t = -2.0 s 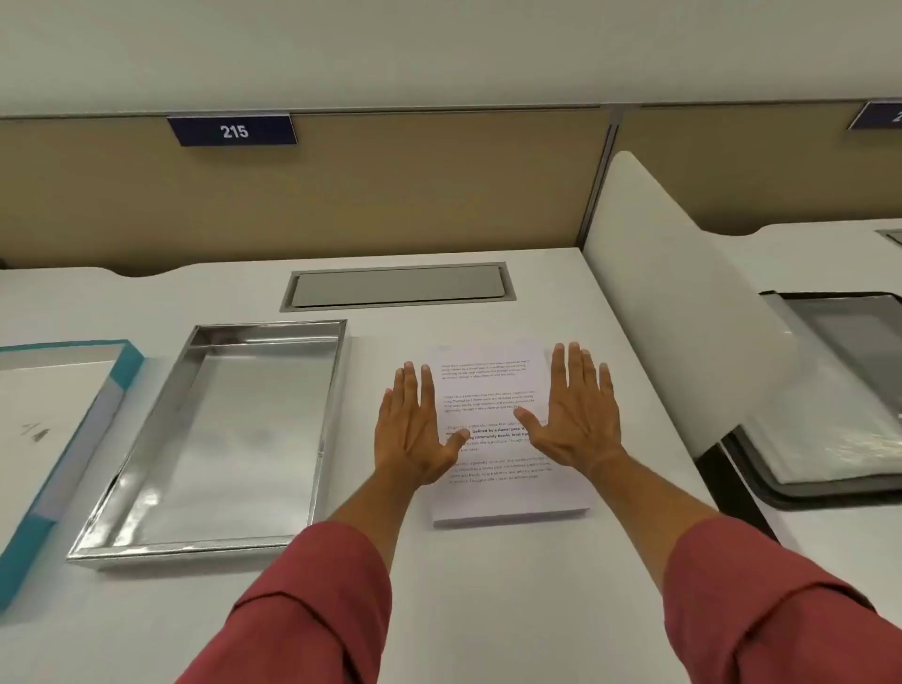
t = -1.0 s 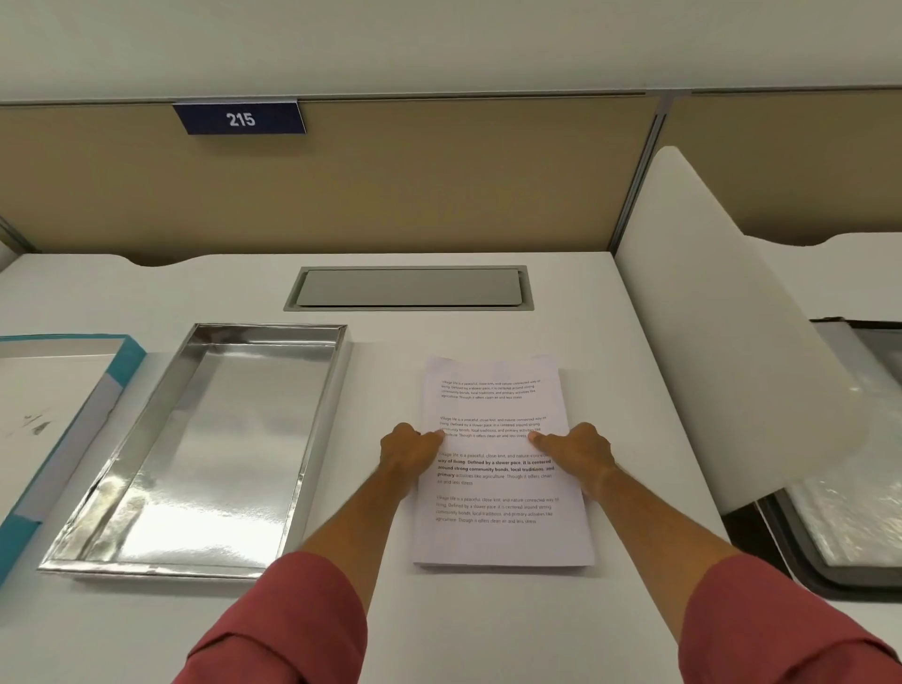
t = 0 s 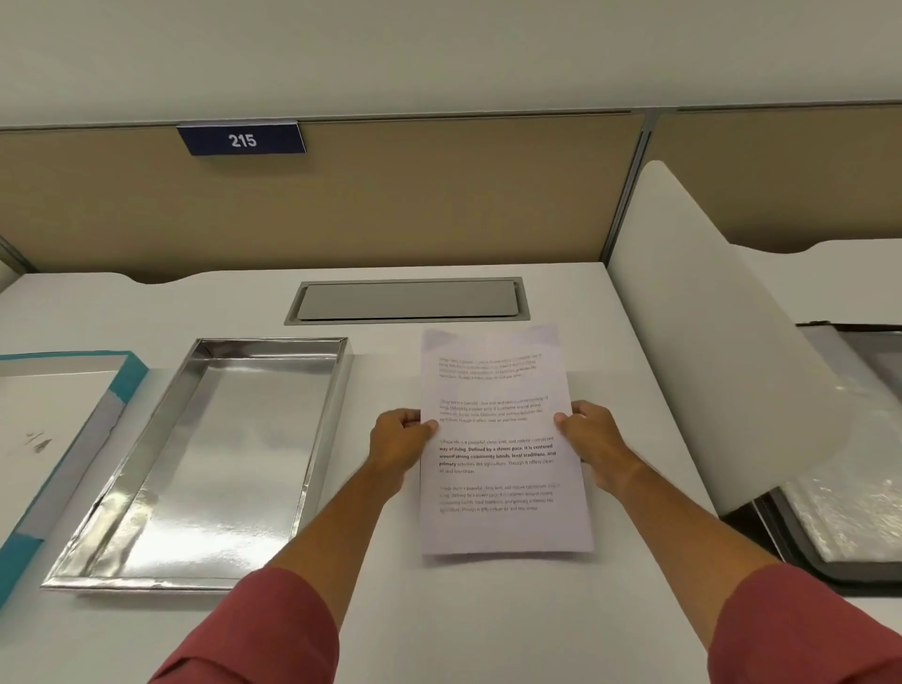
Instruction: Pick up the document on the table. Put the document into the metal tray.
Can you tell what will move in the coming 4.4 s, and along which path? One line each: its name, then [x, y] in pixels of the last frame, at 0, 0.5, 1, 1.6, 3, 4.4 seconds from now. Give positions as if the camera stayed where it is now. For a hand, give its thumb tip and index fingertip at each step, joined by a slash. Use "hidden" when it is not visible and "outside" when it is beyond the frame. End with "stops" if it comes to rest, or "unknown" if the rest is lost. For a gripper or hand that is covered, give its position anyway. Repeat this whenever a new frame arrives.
stack of printed white paper: [499, 437] [500, 383] [506, 384] [506, 384] [326, 415] [219, 450]
left hand: [433, 423]/[434, 419] [424, 382]/[415, 373] [426, 382]/[418, 374] [426, 396]/[418, 387] [245, 410]/[243, 418] [185, 444]/[170, 433]
right hand: [559, 416]/[551, 417] [570, 374]/[569, 364] [571, 381]/[569, 364] [566, 399]/[563, 375] [396, 398]/[410, 406] [282, 435]/[282, 428]

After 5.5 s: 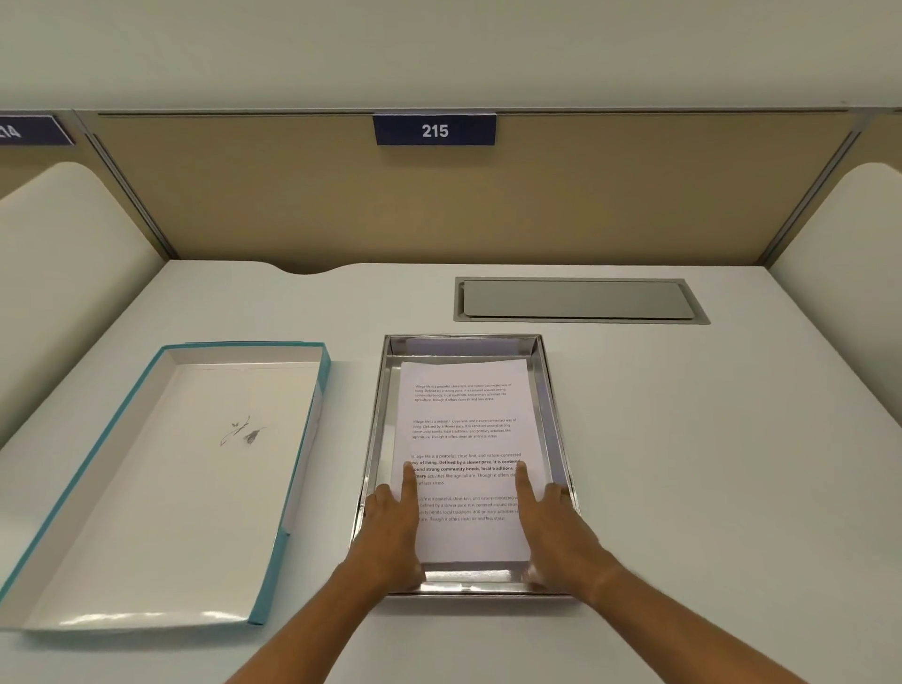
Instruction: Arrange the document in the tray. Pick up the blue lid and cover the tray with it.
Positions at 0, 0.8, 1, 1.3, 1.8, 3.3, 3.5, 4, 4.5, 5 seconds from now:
left hand: [432, 568]/[408, 464] [422, 399]/[416, 415] [404, 384]/[424, 409] [385, 377]/[420, 401] [388, 372]/[428, 398] [384, 382]/[411, 408] [388, 388]/[420, 399] [437, 478]/[389, 411] [370, 499]/[319, 431] [304, 487]/[290, 463]
right hand: [525, 561]/[522, 459] [490, 443]/[512, 423] [494, 413]/[509, 422] [505, 411]/[512, 418] [481, 388]/[485, 363] [541, 386]/[529, 423] [536, 392]/[511, 416] [462, 473]/[499, 407] [391, 508]/[429, 421] [334, 479]/[381, 408]

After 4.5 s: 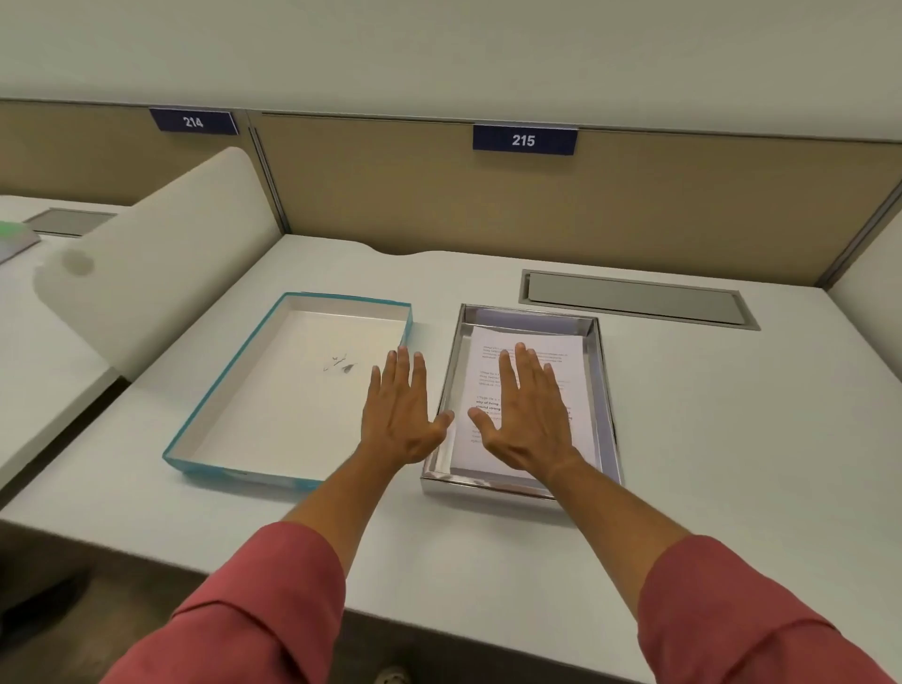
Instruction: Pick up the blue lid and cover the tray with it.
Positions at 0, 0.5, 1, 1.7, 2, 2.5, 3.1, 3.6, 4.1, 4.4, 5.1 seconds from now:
blue and white box lid: [307, 384] [306, 381] [310, 342] [373, 283] [413, 285] [491, 322] [533, 372] [528, 383] [527, 393] stops
left hand: [452, 405]/[417, 350] [391, 403]/[380, 386] [358, 325]/[358, 331] [309, 226]/[331, 225] [318, 246]/[326, 230] [387, 310]/[393, 305] [441, 352]/[441, 351] [449, 364]/[442, 363] [452, 365]/[444, 369] [452, 373]/[442, 375] [475, 439]/[469, 369]
right hand: [471, 406]/[504, 350] [424, 388]/[464, 343] [451, 357]/[484, 329] [463, 325]/[459, 336] [495, 328]/[481, 334] [581, 335]/[576, 333] [625, 367]/[623, 371] [612, 375]/[616, 383] [606, 378]/[611, 385] [602, 381]/[610, 389] [549, 440]/[572, 377]

